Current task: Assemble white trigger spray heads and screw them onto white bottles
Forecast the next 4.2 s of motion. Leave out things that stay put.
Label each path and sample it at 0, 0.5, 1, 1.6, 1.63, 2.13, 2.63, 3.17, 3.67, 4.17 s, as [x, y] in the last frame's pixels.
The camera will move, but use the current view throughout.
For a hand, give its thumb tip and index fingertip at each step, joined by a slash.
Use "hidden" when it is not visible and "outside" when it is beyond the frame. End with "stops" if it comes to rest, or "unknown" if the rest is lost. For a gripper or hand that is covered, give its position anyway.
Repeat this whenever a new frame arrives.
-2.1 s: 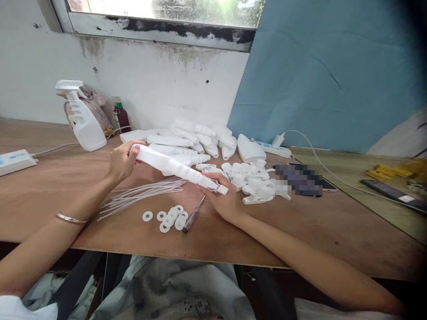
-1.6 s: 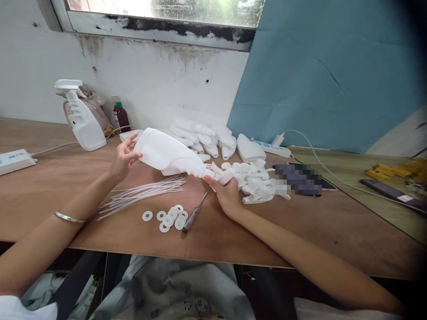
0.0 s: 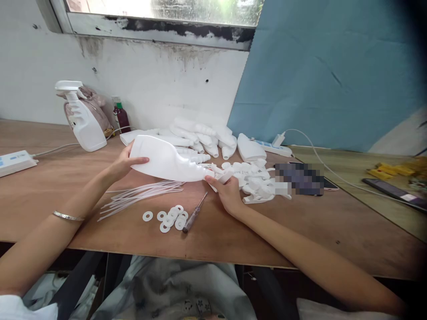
white plastic bottle: [163, 159] [165, 161] [159, 159] [155, 156] [155, 156] [150, 153] [132, 159] [120, 164] [118, 163] [106, 146]
white trigger spray head: [220, 179] [221, 175] [219, 176] [211, 180] [211, 180] [199, 188] [176, 183] [143, 158] [140, 159] [78, 120]
left hand: [149, 158]/[147, 144] [154, 168]/[144, 146] unknown
right hand: [207, 176]/[207, 177] [206, 177]/[208, 168] [207, 174]/[202, 174] [212, 167]/[198, 177] [212, 167]/[198, 177] [196, 186]/[185, 183] [196, 195]/[187, 188] [196, 191]/[189, 204] [195, 193]/[189, 208] [194, 194]/[189, 210]

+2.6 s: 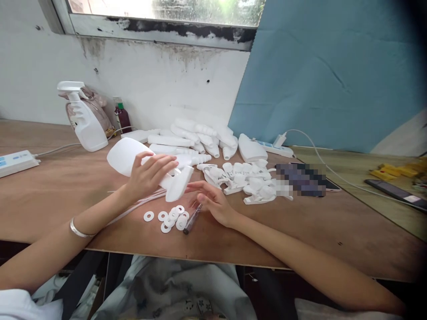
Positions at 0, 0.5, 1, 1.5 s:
white plastic bottle: [133, 159] [122, 164] [120, 163] [107, 146]
white trigger spray head: [177, 183] [144, 159] [141, 160] [80, 120]
left hand: [168, 171]/[179, 166] [147, 152]/[146, 144] [139, 154]/[141, 151] [110, 130]/[106, 130]
right hand: [197, 195]/[188, 189] [198, 191]/[190, 204] [196, 193]/[190, 209] [195, 195]/[190, 210]

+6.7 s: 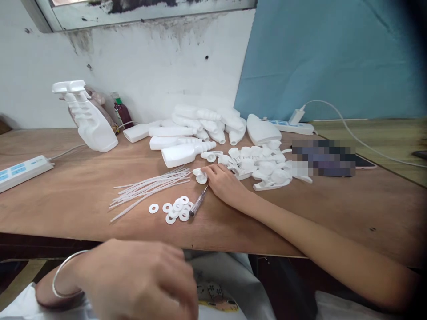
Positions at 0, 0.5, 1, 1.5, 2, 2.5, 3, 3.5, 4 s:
white trigger spray head: [202, 175] [202, 174] [188, 193] [191, 203] [192, 205] [191, 214] [184, 216] [195, 189] [192, 179]
white ring washer: [154, 208] [155, 207] [172, 209] [182, 202] [184, 204] [184, 214] [181, 216] hidden hidden
right hand: [212, 176]/[203, 173] [210, 176]/[205, 169] [192, 198]/[187, 188] [189, 205]/[186, 198] [189, 207]/[185, 198] [190, 217]/[185, 207] [187, 242]/[184, 218] [192, 200]/[195, 185] [194, 187]/[193, 173]

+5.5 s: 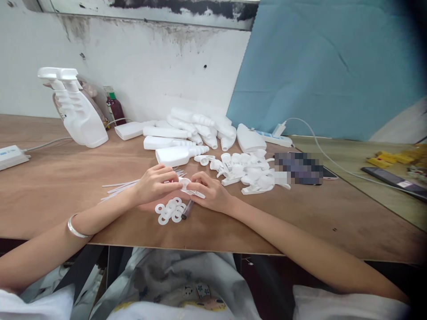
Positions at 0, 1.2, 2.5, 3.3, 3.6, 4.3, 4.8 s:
thin white dip tube: hidden hidden hidden [160, 158] [159, 149] [159, 142] [136, 145]
left hand: [178, 185]/[180, 187] [182, 193]/[182, 188] [174, 182]/[171, 177] [162, 170]/[156, 172] [164, 159]/[159, 159] [167, 184]/[168, 182] [180, 179]/[176, 178]
right hand: [189, 192]/[188, 189] [187, 198]/[186, 188] [191, 189]/[189, 174] [191, 189]/[189, 176] [191, 190]/[188, 176] [191, 191]/[186, 178] [191, 192]/[185, 178]

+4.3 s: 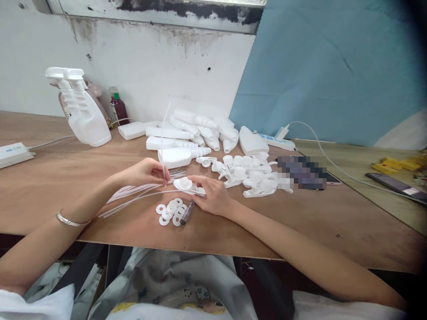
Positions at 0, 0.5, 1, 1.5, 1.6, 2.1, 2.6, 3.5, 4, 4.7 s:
thin white dip tube: [162, 142] [139, 145] [136, 144] [134, 133] [134, 132] [136, 134] [132, 140] [134, 144] [119, 157] [129, 146]
left hand: [169, 184]/[170, 182] [182, 180]/[178, 179] [183, 180]/[179, 180] [183, 180]/[180, 179] [184, 180]/[180, 180] [184, 181]/[179, 180] [185, 180]/[182, 182] [186, 179]/[174, 178] stops
right hand: [193, 192]/[188, 179] [192, 193]/[187, 180] [192, 193]/[186, 181] [191, 192]/[186, 181] [191, 193]/[186, 182] [189, 194]/[189, 185] stops

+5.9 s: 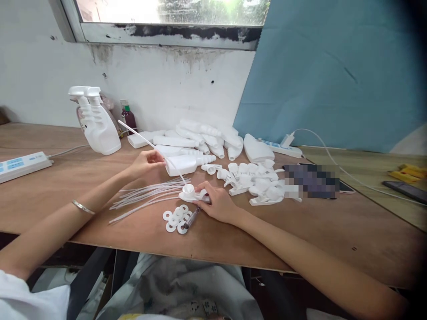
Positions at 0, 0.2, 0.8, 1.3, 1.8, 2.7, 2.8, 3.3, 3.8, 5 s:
white trigger spray head: [193, 194] [193, 195] [193, 194] [193, 194] [193, 194] [193, 194] [193, 194] [193, 194] [199, 183] [206, 199]
thin white dip tube: [156, 149] [158, 148] [157, 147] [157, 146] [157, 145] [157, 145] [157, 145] [158, 145] [167, 121] [179, 146]
white plastic bottle: [143, 139] [143, 139] [143, 139] [143, 139] [144, 139] [144, 140] [144, 140] [142, 138] [142, 124] [118, 130]
left hand: [167, 167]/[163, 165] [146, 158]/[143, 159] [142, 150]/[143, 144] [143, 149]/[136, 138] [143, 149]/[140, 142] [146, 150]/[136, 142] [146, 151]/[134, 142] [143, 147]/[129, 141] [135, 135]/[126, 133] [93, 132]/[113, 134]
right hand: [195, 201]/[197, 192] [196, 201]/[197, 192] [195, 201]/[196, 193] [195, 201]/[197, 192] [195, 201]/[197, 192] [195, 201]/[196, 193] [196, 201]/[197, 192] [195, 201]/[197, 192] [201, 190]/[205, 179] [207, 203]/[211, 198]

